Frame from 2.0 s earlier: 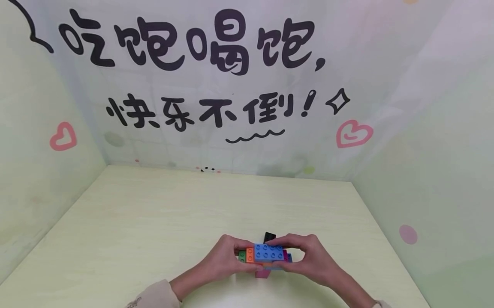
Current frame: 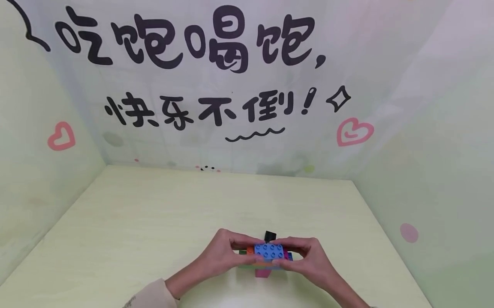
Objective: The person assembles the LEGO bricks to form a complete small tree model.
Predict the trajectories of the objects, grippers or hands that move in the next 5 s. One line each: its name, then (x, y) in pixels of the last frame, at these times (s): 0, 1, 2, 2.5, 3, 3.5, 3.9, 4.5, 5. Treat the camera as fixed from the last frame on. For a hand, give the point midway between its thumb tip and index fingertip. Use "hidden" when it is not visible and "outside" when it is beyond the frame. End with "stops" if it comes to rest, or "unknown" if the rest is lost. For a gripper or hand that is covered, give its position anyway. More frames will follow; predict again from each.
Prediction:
small black LEGO brick: (270, 236) (271, 236) (269, 241) (272, 249) stops
left hand: (263, 254) (275, 238) (273, 244) (277, 254) stops

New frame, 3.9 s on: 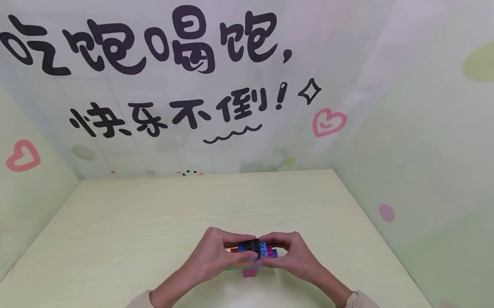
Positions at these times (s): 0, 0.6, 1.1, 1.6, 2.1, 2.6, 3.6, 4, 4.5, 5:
blue 2x4 LEGO brick: (254, 252) (255, 252) (254, 252) (253, 255) (253, 254) (252, 254) (253, 255) (252, 252) (252, 246) (246, 229)
small black LEGO brick: (252, 246) (252, 246) (253, 247) (253, 248) (253, 247) (253, 247) (253, 248) (252, 244) (252, 236) (245, 221)
multicolored LEGO tree model: (251, 262) (252, 262) (253, 262) (252, 262) (252, 262) (252, 262) (252, 262) (251, 260) (251, 255) (249, 245)
left hand: (257, 250) (257, 250) (256, 249) (230, 262) (229, 266) (229, 267) (228, 266) (228, 262) (228, 257) (228, 251)
right hand: (259, 253) (259, 254) (260, 252) (274, 259) (279, 258) (279, 258) (278, 263) (278, 259) (276, 257) (271, 246)

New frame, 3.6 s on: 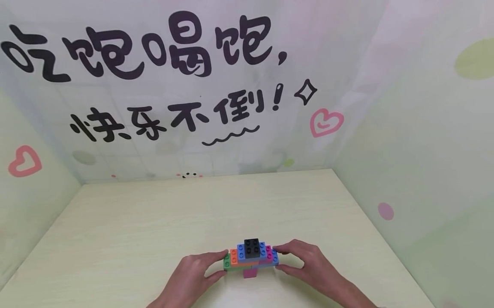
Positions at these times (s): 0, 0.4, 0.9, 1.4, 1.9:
blue 2x4 LEGO brick: (252, 254) (251, 252) (250, 246) (245, 229) (245, 229)
small black LEGO brick: (252, 247) (251, 244) (250, 236) (243, 221) (243, 223)
multicolored LEGO tree model: (251, 262) (250, 259) (250, 255) (248, 245) (247, 244)
left hand: (228, 266) (227, 262) (227, 257) (227, 251) (227, 251)
right hand: (277, 262) (276, 258) (275, 256) (270, 246) (269, 245)

